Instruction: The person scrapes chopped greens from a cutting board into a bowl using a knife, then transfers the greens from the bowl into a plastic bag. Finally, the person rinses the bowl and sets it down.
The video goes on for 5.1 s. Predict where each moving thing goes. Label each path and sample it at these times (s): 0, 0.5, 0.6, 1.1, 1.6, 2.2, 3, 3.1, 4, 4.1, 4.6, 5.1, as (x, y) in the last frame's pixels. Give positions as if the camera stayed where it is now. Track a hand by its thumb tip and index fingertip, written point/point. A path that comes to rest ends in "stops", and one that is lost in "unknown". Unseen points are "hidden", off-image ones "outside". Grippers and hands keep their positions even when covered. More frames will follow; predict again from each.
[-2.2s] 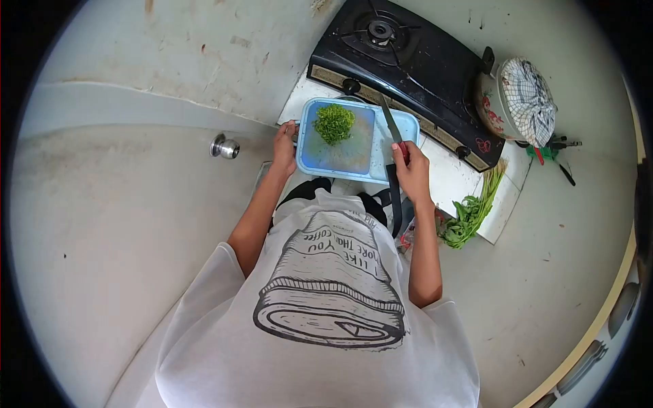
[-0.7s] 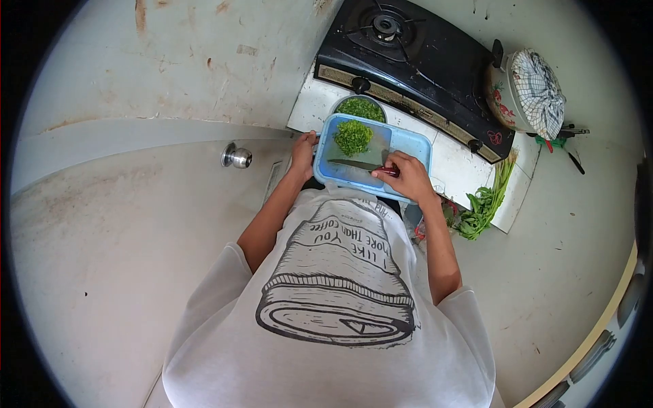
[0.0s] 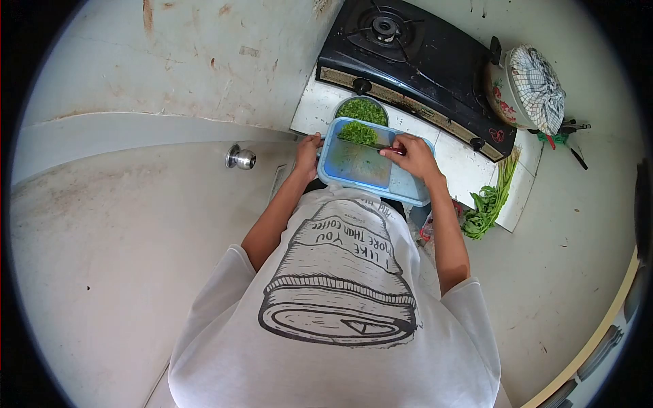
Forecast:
light blue plastic cutting board: (375, 161) (375, 162) (375, 162) (379, 166) (378, 168) (381, 165) (384, 169) stops
kitchen knife with red handle: (379, 147) (383, 130) (380, 142) (375, 130) (388, 142) (389, 152) (384, 138) (385, 134) (422, 143) (426, 145) (400, 139) (405, 136)
left hand: (318, 132)/(323, 135) (319, 133)/(323, 136) (319, 134)/(323, 136) (324, 135)/(327, 138) (323, 138)/(327, 139) (322, 138)/(328, 140) (327, 141)/(332, 144) (327, 141)/(332, 144) (322, 140)/(328, 143) (323, 140)/(328, 142) (326, 140)/(331, 143) (327, 136)/(333, 138)
right hand: (382, 154)/(399, 151) (387, 139)/(401, 140) (386, 146)/(400, 147) (375, 137)/(389, 139) (395, 150)/(406, 151) (396, 160)/(406, 161) (389, 146)/(401, 151) (389, 142)/(402, 148) (429, 145)/(437, 151) (435, 146)/(442, 151) (407, 140)/(417, 142) (411, 137)/(424, 139)

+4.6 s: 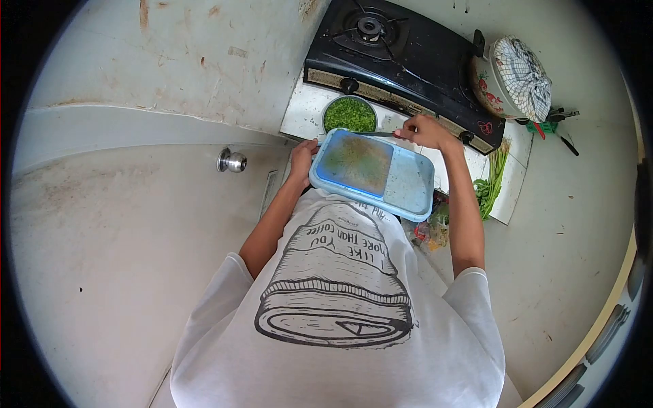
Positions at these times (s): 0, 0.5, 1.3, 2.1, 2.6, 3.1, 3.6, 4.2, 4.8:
kitchen knife with red handle: (389, 135) (393, 131) (384, 125) (391, 127) (389, 125) (389, 122) (384, 118) (390, 117) (382, 119)
left hand: (315, 140)/(321, 142) (316, 136)/(322, 138) (328, 133)/(333, 136) (330, 134)/(335, 136) (334, 133)/(339, 135) stops
right hand: (395, 135)/(406, 137) (400, 131)/(413, 133) (390, 126)/(405, 126) (399, 128)/(410, 124) (398, 127)/(409, 122) (398, 121)/(409, 115) (392, 118)/(404, 110) (400, 118)/(412, 111) (389, 123)/(402, 120)

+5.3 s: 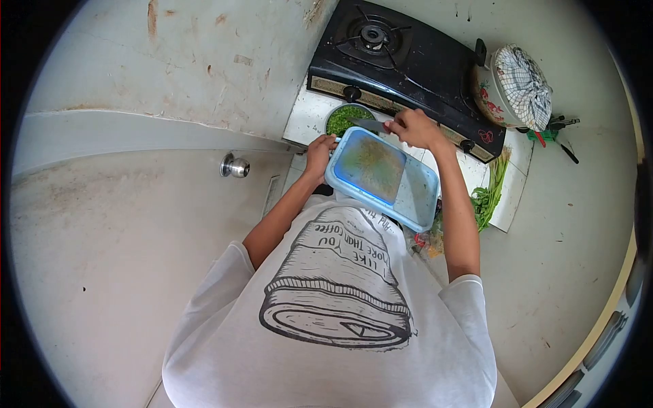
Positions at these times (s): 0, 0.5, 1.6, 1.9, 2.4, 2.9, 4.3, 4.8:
light blue plastic cutting board: (383, 178) (379, 172) (345, 154) (347, 156) (352, 159) (353, 154) (351, 165) (348, 160)
kitchen knife with red handle: (382, 126) (392, 130) (415, 128) (422, 112) (419, 106) (412, 107) (400, 118) (399, 118)
left hand: (333, 135)/(338, 142) (326, 133)/(332, 138) (277, 163)/(286, 160) (280, 163)/(288, 163) (286, 165)/(293, 166) (289, 163)/(296, 163) (286, 174)/(293, 173) (286, 174)/(293, 174)
right hand: (387, 124)/(397, 134) (393, 124)/(402, 139) (435, 126)/(431, 119) (439, 107)/(431, 100) (435, 101)/(429, 94) (427, 104)/(422, 98) (416, 117)/(412, 112) (418, 116)/(412, 110)

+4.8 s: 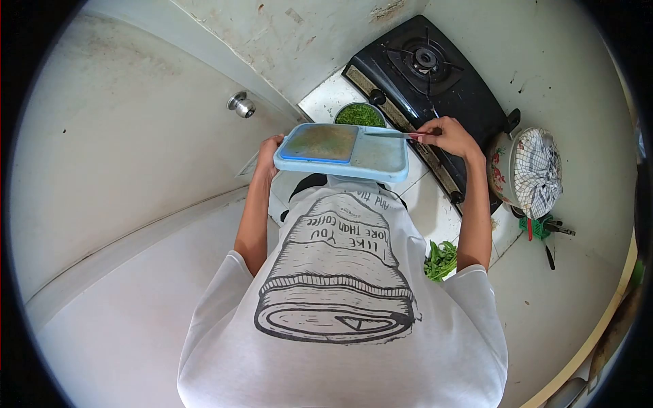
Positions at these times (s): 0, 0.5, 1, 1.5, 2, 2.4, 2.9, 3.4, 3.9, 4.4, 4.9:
light blue plastic cutting board: (342, 151) (343, 155) (344, 154) (344, 153) (337, 153) (324, 152) (326, 152) (327, 151) (343, 151) (352, 151) (350, 157)
kitchen knife with red handle: (404, 136) (406, 137) (399, 137) (393, 134) (401, 126) (397, 131) (394, 131) (394, 126) (387, 124) (388, 129) (377, 134)
left hand: (282, 135)/(288, 138) (281, 136)/(290, 137) (281, 135)/(289, 138) (281, 135)/(288, 138) (275, 136)/(282, 138) (260, 135)/(268, 137) (263, 133)/(269, 137) (263, 132)/(270, 135) (283, 119)/(288, 123) (302, 105)/(305, 112) (309, 106)/(312, 112)
right hand: (421, 141)/(420, 135) (421, 142)/(420, 134) (415, 143)/(414, 136) (408, 141)/(408, 132) (418, 135)/(418, 127) (418, 134)/(416, 128) (415, 136)/(412, 129) (413, 136)/(412, 128) (399, 137)/(404, 131) (396, 145)/(403, 140) (382, 140)/(384, 144)

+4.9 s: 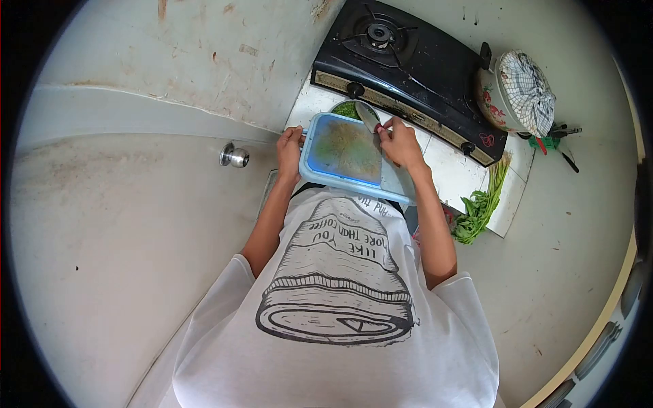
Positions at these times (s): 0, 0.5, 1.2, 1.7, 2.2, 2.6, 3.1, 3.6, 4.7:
light blue plastic cutting board: (360, 158) (354, 155) (347, 155) (380, 155) (435, 186) (438, 177) (440, 170) (448, 172) (440, 170)
kitchen knife with red handle: (375, 125) (394, 127) (365, 126) (451, 164) (483, 216) (484, 198) (483, 184) (468, 182) (443, 150)
left hand: (300, 128)/(306, 133) (287, 128)/(294, 134) (279, 129)/(286, 134) (320, 120)/(327, 125) (412, 147)/(411, 152) (413, 150)/(410, 149) (427, 159)/(417, 147) (431, 165)/(431, 155) (408, 136)/(413, 130)
right hand: (383, 129)/(386, 132) (401, 137)/(404, 129) (374, 137)/(377, 127) (438, 178)/(442, 184) (470, 221)/(471, 224) (475, 204)/(476, 205) (473, 196)/(478, 192) (471, 199)/(473, 192) (449, 164)/(452, 155)

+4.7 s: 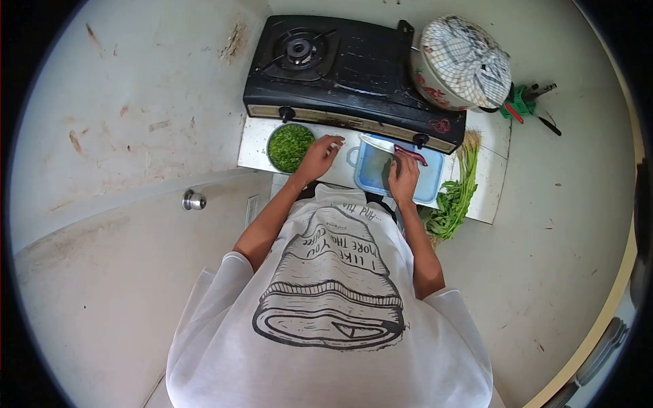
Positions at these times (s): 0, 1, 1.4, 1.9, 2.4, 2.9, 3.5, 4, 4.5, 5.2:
round metal bowl: (292, 148) (291, 147) (291, 148) (290, 148) (291, 148) (294, 150) (294, 148) (296, 149) (302, 154) (383, 226)
left hand: (338, 148)/(343, 140) (267, 153)/(268, 146) (266, 154)/(268, 147) (267, 154)/(268, 147) (267, 153)/(268, 146) (270, 154)/(272, 144) (270, 155)/(272, 144) (271, 141)/(278, 140) (277, 143)/(285, 140) (367, 202)/(371, 194)
right hand: (395, 164)/(398, 154) (276, 171)/(275, 148) (280, 159)/(279, 135) (279, 167)/(277, 144) (281, 152)/(287, 129) (280, 159)/(284, 134) (281, 160)/(280, 136) (318, 150)/(324, 145) (326, 157)/(330, 145) (406, 248)/(412, 230)

